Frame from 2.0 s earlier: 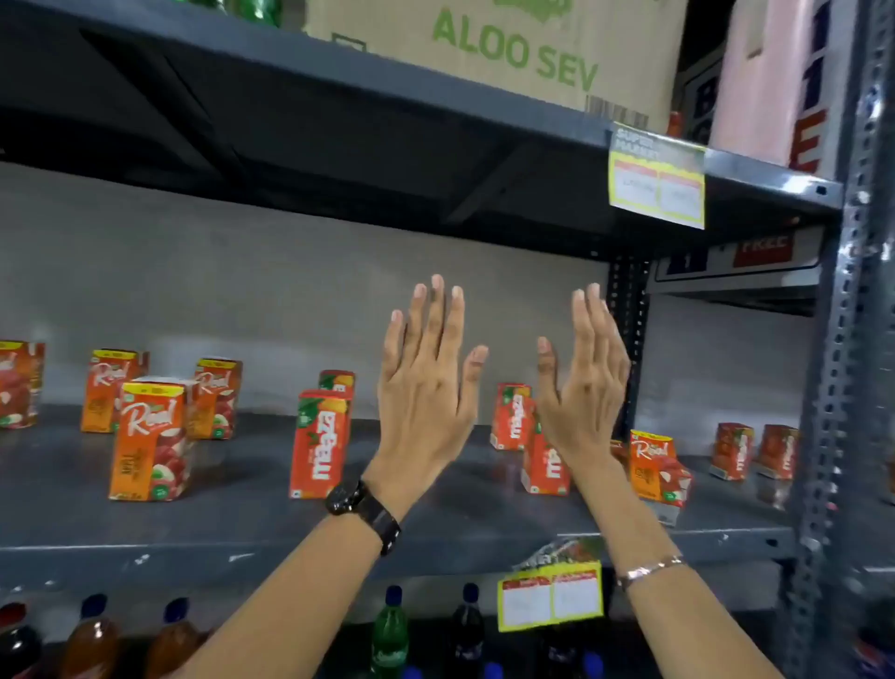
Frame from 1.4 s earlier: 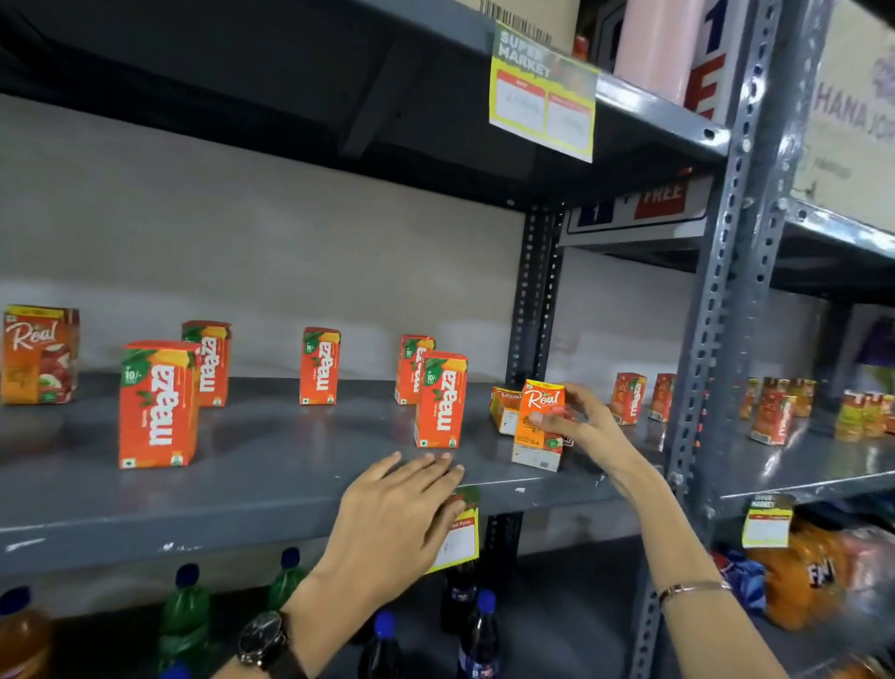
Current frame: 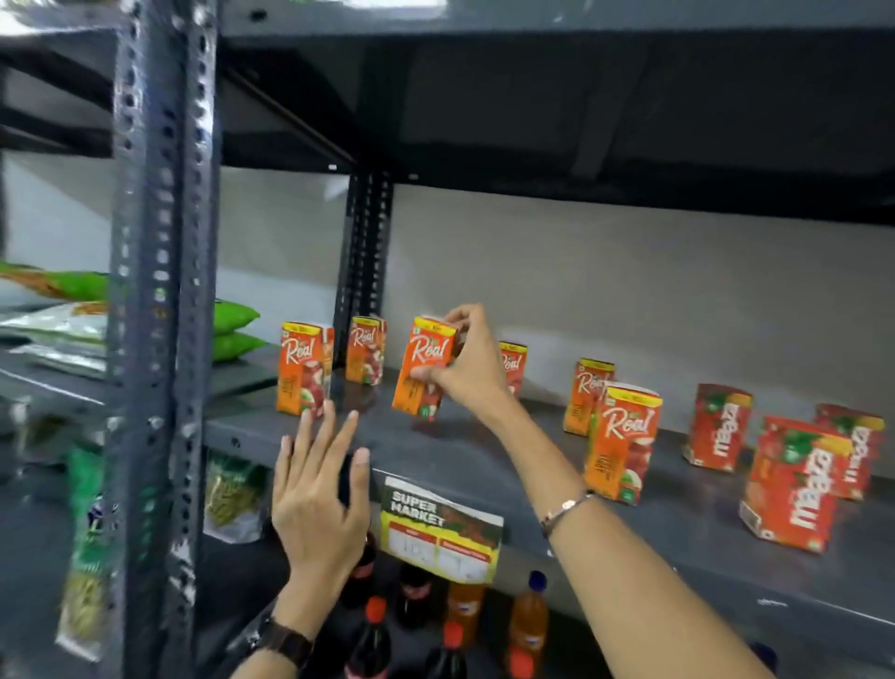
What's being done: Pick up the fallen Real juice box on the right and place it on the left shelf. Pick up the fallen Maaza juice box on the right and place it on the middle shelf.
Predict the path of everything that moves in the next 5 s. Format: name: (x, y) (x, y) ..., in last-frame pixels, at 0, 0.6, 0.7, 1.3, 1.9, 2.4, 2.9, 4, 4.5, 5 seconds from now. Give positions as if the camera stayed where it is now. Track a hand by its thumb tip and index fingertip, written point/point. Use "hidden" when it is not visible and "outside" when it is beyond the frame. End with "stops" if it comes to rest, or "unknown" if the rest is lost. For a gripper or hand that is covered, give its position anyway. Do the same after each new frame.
orange Real juice box: (425, 367) (419, 386) stops
red Maaza juice box: (573, 433) hidden hidden hidden outside outside outside outside stops
orange Real juice box: (529, 423) (529, 423) (529, 423) (529, 423) (529, 423) (529, 423) (529, 423) (529, 423) outside outside
left hand: (357, 446)/(347, 409) (364, 442)/(330, 395) (428, 439)/(387, 380) outside outside outside outside outside outside outside
right hand: (408, 374)/(446, 322) (428, 369)/(471, 298) (485, 349)/(526, 273) outside outside outside outside outside outside outside

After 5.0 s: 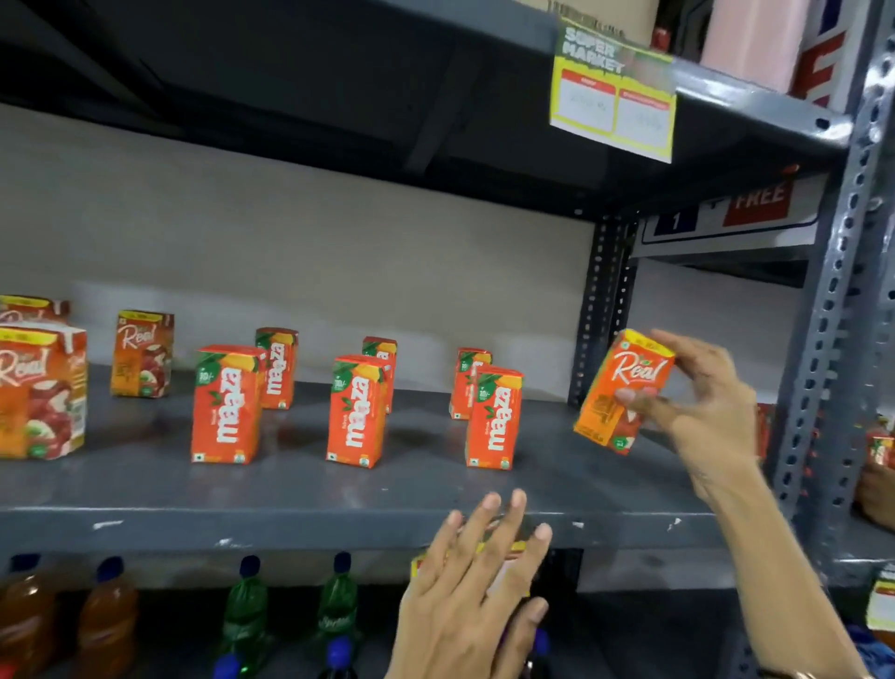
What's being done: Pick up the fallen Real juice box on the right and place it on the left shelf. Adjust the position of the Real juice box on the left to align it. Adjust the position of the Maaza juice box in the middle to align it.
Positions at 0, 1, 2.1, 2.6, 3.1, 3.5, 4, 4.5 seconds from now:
orange Real juice box: (624, 391) outside (42, 380) (67, 385) (93, 383) (102, 384) (108, 386) outside
left hand: (533, 581)/(538, 518) outside outside outside outside outside outside outside
right hand: (615, 396)/(653, 332) outside outside outside outside outside outside outside

